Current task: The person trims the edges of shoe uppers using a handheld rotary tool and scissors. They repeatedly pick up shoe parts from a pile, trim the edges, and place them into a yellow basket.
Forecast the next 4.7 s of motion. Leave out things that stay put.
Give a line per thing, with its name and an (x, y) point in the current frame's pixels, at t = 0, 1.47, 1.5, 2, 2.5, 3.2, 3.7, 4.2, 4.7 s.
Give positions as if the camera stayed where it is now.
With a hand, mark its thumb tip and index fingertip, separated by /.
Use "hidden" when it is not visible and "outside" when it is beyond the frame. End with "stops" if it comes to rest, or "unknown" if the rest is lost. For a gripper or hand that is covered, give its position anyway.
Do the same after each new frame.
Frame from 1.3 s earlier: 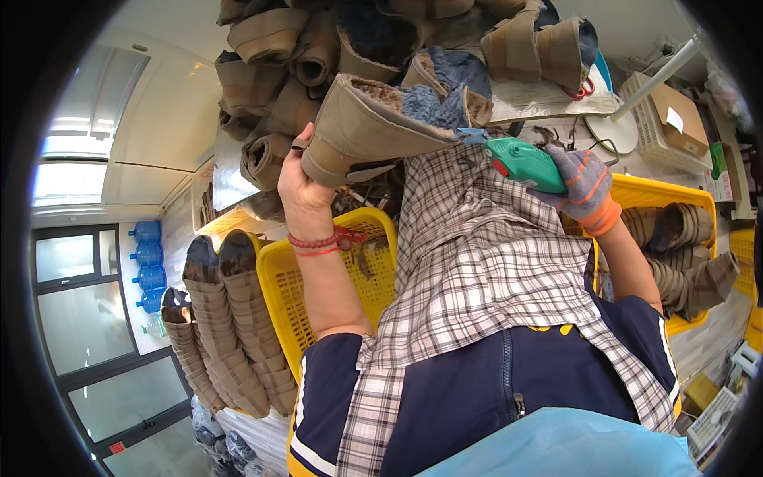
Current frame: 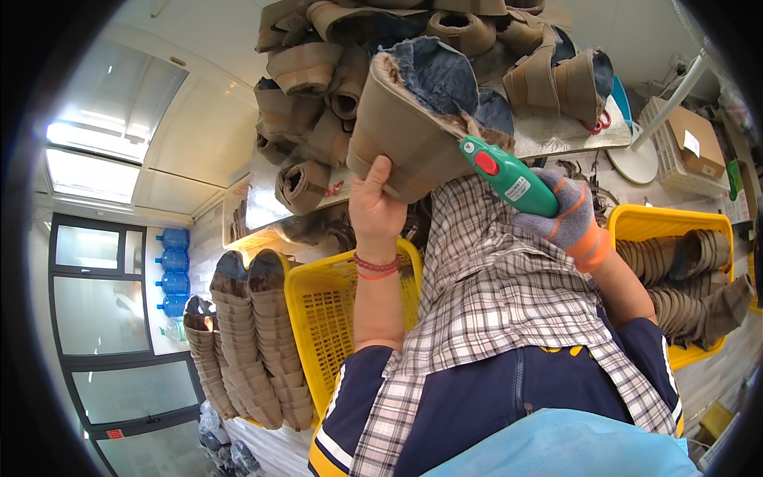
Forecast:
green electric cutter: (510, 176) (593, 135) (597, 135) (617, 166) (593, 174) (540, 198) (534, 203) (532, 197) (537, 181)
brown fur-lined shoe upper: (408, 119) (315, 150) (283, 154) (257, 185) (260, 196) stops
brown fur-lined shoe upper: (492, 119) (492, 119) (492, 119) (492, 119) (468, 131) (419, 166) (435, 168) (443, 137) (454, 125)
left hand: (378, 160)/(378, 127) (340, 203)/(315, 192) (317, 200)/(290, 194) (259, 202)/(240, 198) (444, 166)/(443, 158) (370, 158)/(387, 149) (387, 161)/(407, 150) (404, 164)/(403, 138) (465, 186)/(459, 162)
right hand: (516, 222)/(524, 174) (589, 163)/(588, 165) (597, 164)/(596, 170) (615, 191)/(616, 201) (588, 200)/(594, 194) (547, 223)/(562, 188) (540, 230)/(555, 190) (536, 230)/(550, 191) (535, 222)/(547, 182)

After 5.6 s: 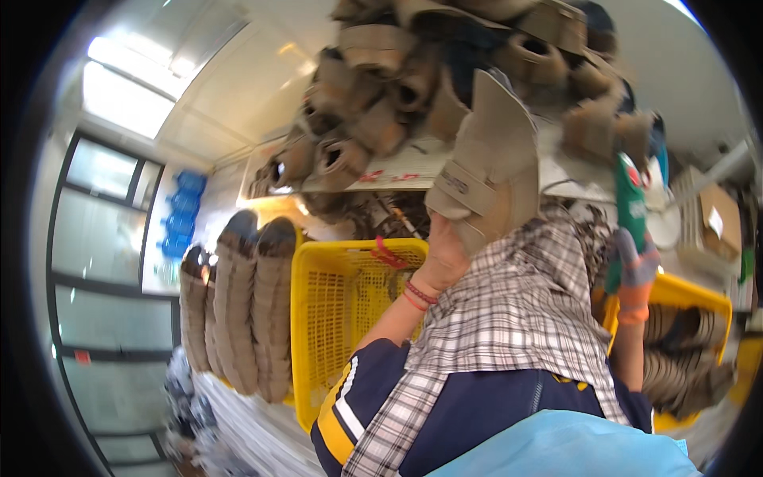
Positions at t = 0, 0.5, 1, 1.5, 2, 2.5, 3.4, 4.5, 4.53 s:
green electric cutter: (631, 209) (641, 231) (652, 237) (651, 237) (587, 230) (589, 238) (581, 244) (601, 216) (603, 215)
brown fur-lined shoe upper: (491, 165) (296, 126) (313, 129) stops
brown fur-lined shoe upper: (590, 126) (590, 126) (590, 126) (562, 120) (482, 157) (494, 171) (521, 169) (539, 160) (541, 163)
left hand: (478, 232)/(472, 196) (288, 128)/(275, 122) (527, 133)/(527, 133) (535, 108)/(541, 101) (429, 137)/(453, 130) (442, 148)/(464, 143) (466, 163)/(484, 146) (509, 222)/(528, 213) (509, 225)/(528, 215)
right hand: (621, 233)/(620, 227) (636, 255)/(633, 261) (639, 257)/(642, 255) (635, 257)/(647, 249) (583, 253)/(608, 227) (586, 260)/(610, 234) (572, 270)/(602, 237) (590, 251)/(599, 232) (592, 249)/(600, 232)

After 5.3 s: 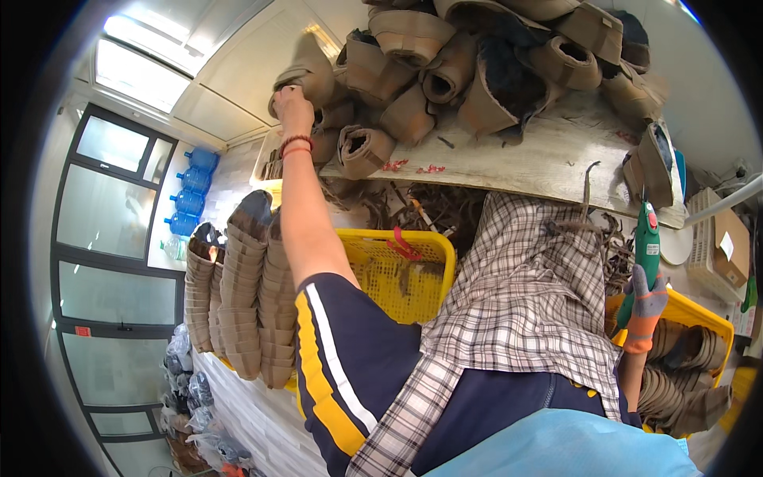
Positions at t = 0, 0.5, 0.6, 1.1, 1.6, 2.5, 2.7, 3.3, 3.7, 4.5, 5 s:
green electric cutter: (647, 244) (668, 261) (678, 265) (701, 273) (618, 242) (603, 248) (604, 245) (604, 240) (616, 224) (650, 211) (612, 172)
brown fur-lined shoe upper: (308, 76) (331, 83) stops
brown fur-lined shoe upper: (651, 166) (651, 166) (651, 166) (639, 172) (514, 149) (522, 168) (532, 169) (545, 151) (547, 133) (578, 165) (417, 104)
left hand: (303, 99)/(301, 91) (380, 105)/(380, 98) (490, 132)/(492, 128) (620, 155)/(621, 149) (460, 129)/(474, 123) (469, 147)/(488, 142) (473, 146)/(496, 142) (501, 178)/(503, 148) (528, 201)/(533, 192) (538, 222)/(557, 207) (416, 171)/(393, 148)
right hand: (640, 267)/(638, 273) (649, 281)/(650, 277) (656, 283)/(656, 281) (674, 286)/(679, 285) (599, 262)/(626, 240) (590, 267)/(616, 238) (585, 266)/(613, 236) (576, 268)/(601, 233) (583, 252)/(606, 223) (621, 235)/(620, 226) (602, 185)/(621, 180)

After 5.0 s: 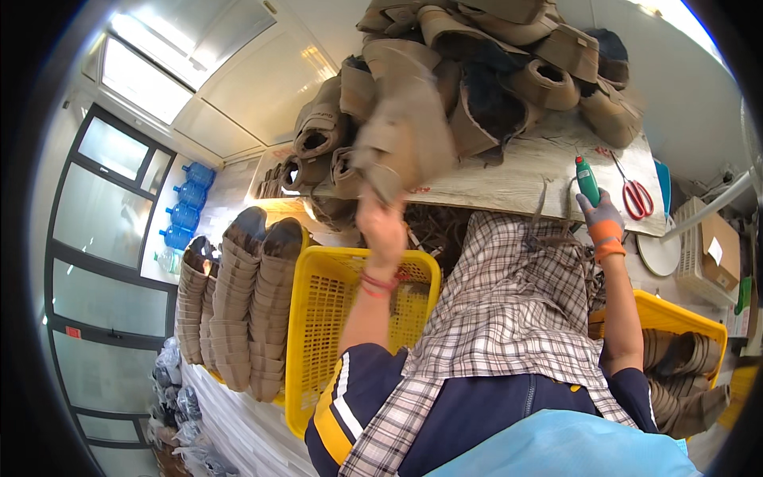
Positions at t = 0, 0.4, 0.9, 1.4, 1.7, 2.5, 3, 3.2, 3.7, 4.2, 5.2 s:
green electric cutter: (588, 182) (575, 167) (590, 185) (602, 200) (602, 200) (602, 200) (602, 200) (602, 200) (602, 200) (602, 200) (559, 212)
brown fur-lined shoe upper: (403, 125) (312, 82) (318, 83) hidden hidden hidden hidden hidden (334, 85) stops
brown fur-lined shoe upper: hidden hidden hidden (724, 361) (724, 361) (724, 354) (723, 360) (718, 359) (664, 260) (571, 148) (453, 183)
brown fur-lined shoe upper: hidden hidden hidden (712, 360) (712, 360) (714, 355) (708, 363) (701, 364) (687, 295) (593, 153) (560, 149)
nested stack of brown shoe uppers: hidden hidden hidden (699, 360) (699, 360) (703, 356) (691, 365) (681, 373) (708, 318) (634, 157) (605, 154)
left hand: (402, 189)/(381, 167) (305, 89)/(292, 81) (292, 92)/(278, 89) (483, 105)/(484, 88) (545, 153)/(553, 139) (579, 163)/(592, 159) (603, 182)/(615, 181) (645, 236)/(660, 229) (645, 275)/(651, 243) (539, 154)/(537, 136) (386, 183)/(401, 171)
right hand: (580, 197)/(599, 192) (573, 190)/(593, 171) (585, 209)/(607, 196) (683, 343)/(682, 336) (695, 374)/(688, 363) (698, 372)/(696, 367) (680, 387)/(684, 382) (671, 399)/(677, 391) (692, 336)/(702, 316) (640, 168)/(637, 162) (557, 221)/(563, 228)

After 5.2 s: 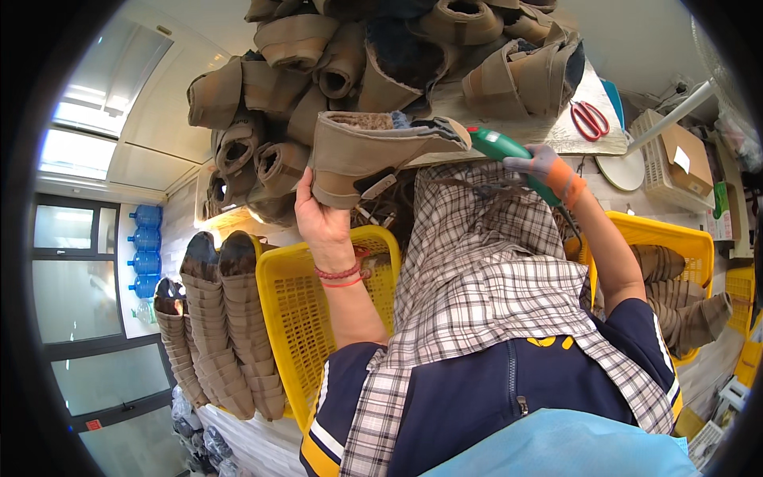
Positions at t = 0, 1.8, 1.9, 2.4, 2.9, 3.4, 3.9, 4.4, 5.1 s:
green electric cutter: (507, 151) (512, 194) (512, 194) (513, 190) (522, 170) (572, 159) (580, 180) (594, 184) (619, 185)
brown fur-lined shoe upper: (370, 153) (423, 147) (423, 143) (421, 145) (419, 134) (412, 165) outside outside outside
left hand: (304, 172)/(315, 154) (361, 171)/(378, 142) (365, 173)/(379, 143) (409, 192)/(396, 161) (457, 207)/(445, 184) (423, 230)/(409, 222) (259, 18)/(228, 21) outside outside
right hand: (506, 161)/(515, 165) (510, 228)/(530, 189) (510, 228)/(529, 188) (509, 233)/(523, 187) (513, 214)/(528, 179) (565, 193)/(571, 181) (571, 205)/(577, 196) (584, 211)/(586, 206) (614, 205)/(607, 214)

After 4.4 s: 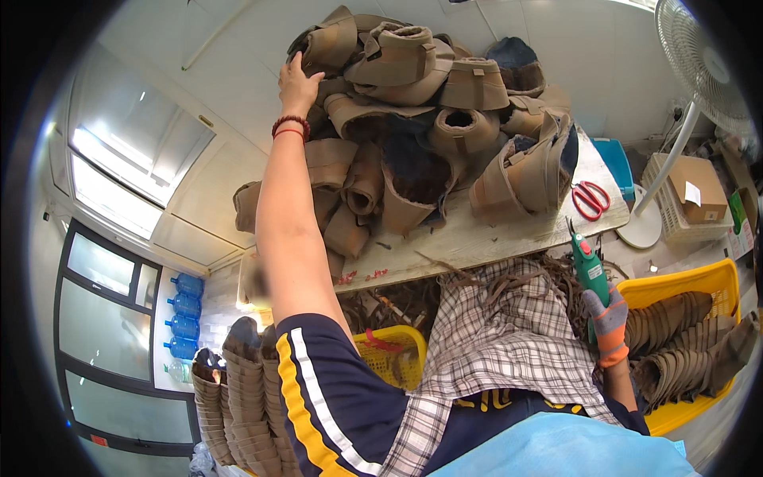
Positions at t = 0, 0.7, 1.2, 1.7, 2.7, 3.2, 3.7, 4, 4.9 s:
green electric cutter: (590, 270) (615, 263) (610, 265) (615, 263) (604, 269) (602, 263) (546, 272) (545, 285) (529, 288)
brown fur-lined shoe upper: (324, 43) (320, 57) (404, 102) (283, 89) (309, 69) (309, 69) hidden hidden hidden
brown fur-lined shoe upper: (497, 185) (497, 185) (497, 185) (497, 185) (497, 185) (504, 192) (407, 245) (418, 256) (434, 253)
left hand: (321, 70)/(296, 50) (321, 99)/(296, 94) (366, 121)/(347, 91) (260, 120)/(252, 106) (452, 196)/(452, 187) (498, 222)/(499, 213) (351, 239)/(367, 226) (366, 248)/(380, 238) (391, 260)/(404, 239)
right hand: (588, 294)/(591, 288) (616, 281)/(613, 290) (611, 281)/(608, 290) (616, 283)/(614, 292) (604, 286)/(602, 290) (600, 284)/(601, 286) (547, 303)/(563, 266) (549, 311)/(563, 273) (532, 319)/(547, 277)

